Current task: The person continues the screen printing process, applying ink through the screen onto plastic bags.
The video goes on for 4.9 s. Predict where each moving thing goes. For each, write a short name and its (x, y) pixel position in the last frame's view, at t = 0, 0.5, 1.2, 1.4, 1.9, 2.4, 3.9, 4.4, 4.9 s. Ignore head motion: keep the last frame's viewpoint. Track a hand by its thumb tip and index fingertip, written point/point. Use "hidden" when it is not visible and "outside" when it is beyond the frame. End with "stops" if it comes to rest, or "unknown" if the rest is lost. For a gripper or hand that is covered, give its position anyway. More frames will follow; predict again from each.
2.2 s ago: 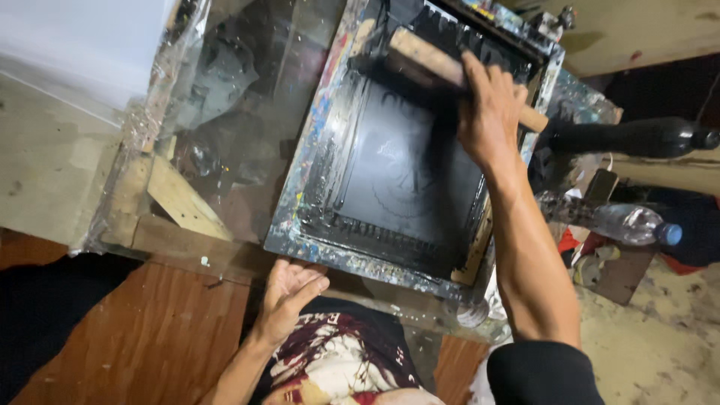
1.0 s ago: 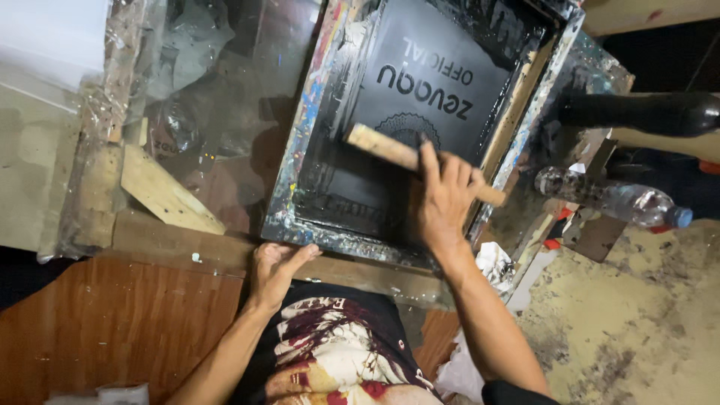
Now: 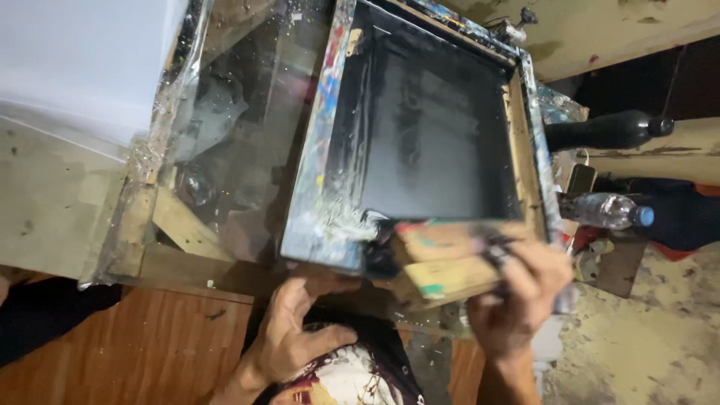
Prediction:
wooden squeegee: (472, 259) (532, 211) (665, 104) (678, 126) (606, 151) (714, 77) (447, 222) (445, 55) (410, 212)
paint-splattered screen printing frame: (425, 141) (443, 143) (475, 148) (475, 148) (458, 150) (487, 113) (411, 150) (397, 155) (405, 154)
clear plastic bag with logo: hidden (376, 222) (377, 211) (373, 206) (227, 187) (114, 281) hidden hidden hidden
clear plastic bag with logo: hidden hidden hidden hidden (377, 256) (385, 217) hidden hidden hidden
left hand: (351, 335)/(343, 288) (314, 256)/(296, 232) (317, 258)/(324, 255) (291, 254)/(289, 240) (187, 296)/(118, 289) (381, 128)/(389, 133) (330, 297)/(309, 313) (321, 286)/(294, 302) (319, 289)/(320, 290)

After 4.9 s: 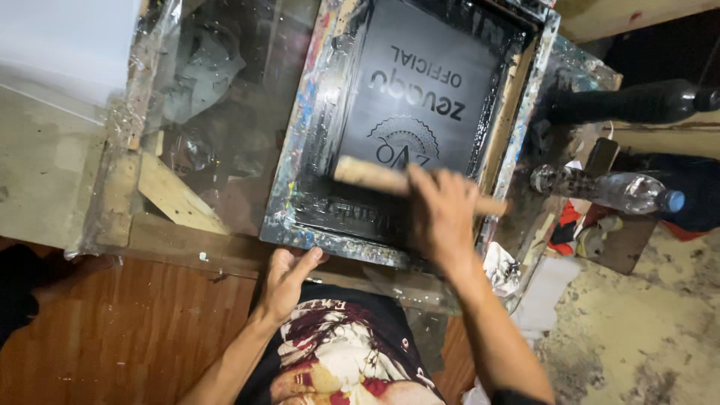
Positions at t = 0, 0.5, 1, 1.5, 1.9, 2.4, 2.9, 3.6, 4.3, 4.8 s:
wooden squeegee: (419, 188) (402, 215) (415, 168) (462, 18) (477, 237) (675, 164) outside outside outside outside
paint-splattered screen printing frame: (416, 124) (414, 124) (415, 122) (407, 117) (431, 116) (484, 118) (505, 105) (499, 101) (513, 84) (528, 78)
clear plastic bag with logo: hidden hidden hidden hidden hidden (375, 237) (375, 237) (299, 186) hidden hidden
clear plastic bag with logo: hidden hidden hidden hidden hidden hidden hidden hidden (388, 208) (363, 224)
left hand: (319, 263)/(319, 264) (321, 249)/(312, 244) (322, 253)/(317, 253) (322, 257)/(317, 270) (348, 310)/(331, 267) (314, 236)/(284, 201) (318, 235)/(319, 225) (182, 259)/(160, 258) (365, 76)/(384, 72) (297, 85)/(311, 78)
right hand: (421, 204)/(411, 176) (401, 235)/(398, 202) (410, 193)/(409, 155) (453, 59)/outside (495, 252)/(501, 230) (702, 218)/outside outside outside outside outside

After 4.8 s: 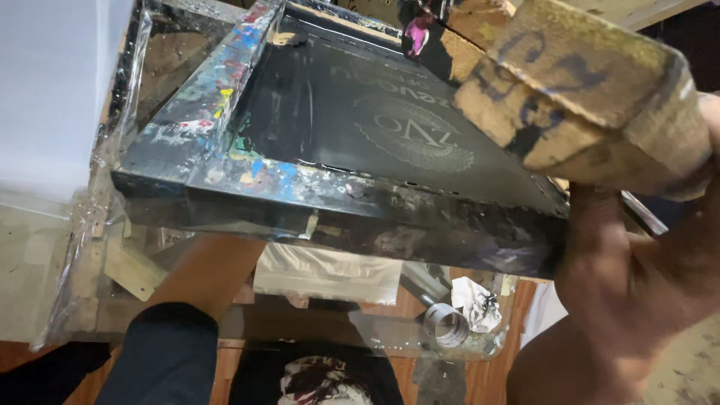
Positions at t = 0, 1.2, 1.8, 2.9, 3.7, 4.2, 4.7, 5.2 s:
wooden squeegee: (574, 96) (552, 123) (468, 180) (358, 56) (390, 62) (378, 118) (363, 266) (357, 266)
paint-splattered screen printing frame: (377, 135) (371, 132) (379, 139) (356, 177) (354, 178) (353, 171) (360, 173) (362, 169)
clear plastic bag with logo: (328, 272) (323, 291) hidden hidden hidden hidden hidden hidden
left hand: (248, 153)/(259, 146) (176, 205)/(154, 230) (246, 258)/(239, 242) (295, 330)/(281, 318) (294, 332)/(272, 326) (289, 339)/(259, 336) (289, 329)/(265, 321) (292, 319)/(278, 301)
right hand: (592, 146)/(675, 128) (594, 158)/(627, 169) (549, 210)/(580, 171) (362, 85)/(353, 48) (399, 88)/(388, 52) (386, 142)/(376, 112) (366, 273)/(357, 259) (360, 282)/(352, 254)

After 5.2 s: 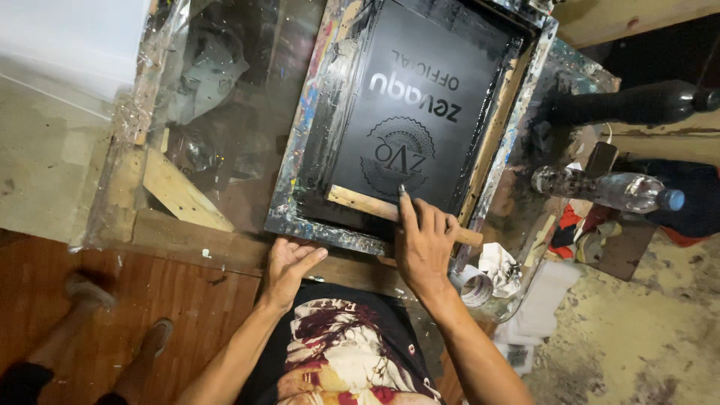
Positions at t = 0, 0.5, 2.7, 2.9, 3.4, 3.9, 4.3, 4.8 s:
wooden squeegee: (403, 216) (423, 146) outside outside outside (700, 74) (673, 72) (706, 150)
paint-splattered screen printing frame: (411, 118) (413, 122) (509, 92) (519, 84) (514, 79) (492, 54) (492, 93) (486, 125)
clear plastic bag with logo: hidden hidden (388, 183) (387, 180) (255, 132) (120, 110) (114, 134) (117, 127)
left hand: (319, 260)/(305, 241) (321, 259)/(310, 242) (337, 224)/(326, 207) (329, 229)/(334, 216) (179, 241)/(152, 224) (71, 251)/(26, 246) (154, 268)/(82, 266) (343, 267)/(327, 223)
right hand: (401, 233)/(401, 203) (425, 163)/(422, 134) outside outside outside (590, 178)/(580, 174) (677, 181)/(680, 159) (685, 202)/outside

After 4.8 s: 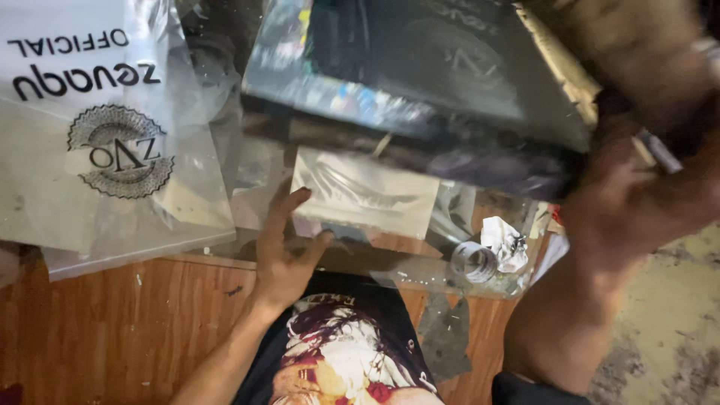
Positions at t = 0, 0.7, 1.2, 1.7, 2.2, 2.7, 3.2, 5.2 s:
wooden squeegee: (636, 56) (416, 204) (437, 18) (419, 64) (404, 176) (391, 186) (413, 71) hidden
paint-splattered screen printing frame: (433, 73) (404, 106) (391, 94) (391, 108) (399, 111) (394, 106) (388, 107) hidden
left hand: (330, 242)/(310, 202) (326, 276)/(298, 263) (324, 268)/(305, 260) (325, 268)/(301, 259) (321, 260)/(305, 239) (322, 254)/(309, 236) (321, 252)/(323, 248) (308, 213)/(309, 206)
right hand: (628, 113)/(678, 84) (429, 221)/(418, 193) (442, 58)/(436, 10) (426, 93)/(413, 57) (412, 200)/(402, 167) (392, 207)/(388, 175) (413, 103)/(417, 56) unknown

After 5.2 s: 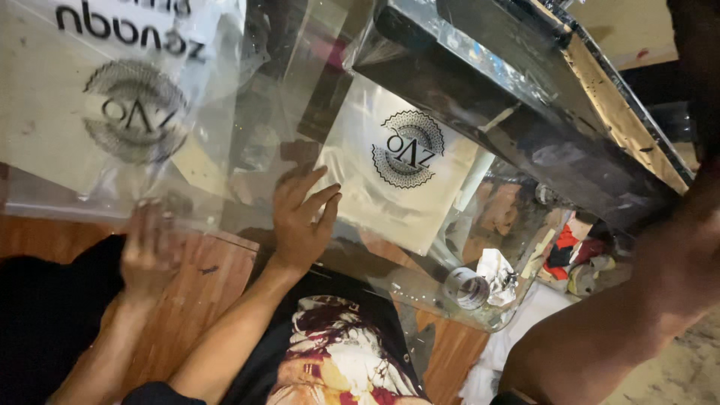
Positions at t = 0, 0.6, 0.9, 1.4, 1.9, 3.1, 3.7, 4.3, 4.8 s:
wooden squeegee: hidden outside outside (516, 205) (508, 58) (417, 201) (446, 125) (478, 86) (672, 110)
paint-splattered screen printing frame: hidden (528, 77) (520, 89) (475, 101) (426, 113) (431, 117) (430, 115) (429, 115) (493, 93)
clear plastic bag with logo: (396, 166) (391, 164) (232, 100) (217, 118) (217, 118) hidden hidden hidden hidden
left hand: (338, 201)/(340, 194) (300, 192)/(299, 156) (126, 182)/(103, 159) (340, 257)/(305, 229) (346, 254)/(327, 245) (329, 236)/(322, 229) (338, 237)/(335, 240) (343, 251)/(343, 255) (357, 218)/(338, 162)

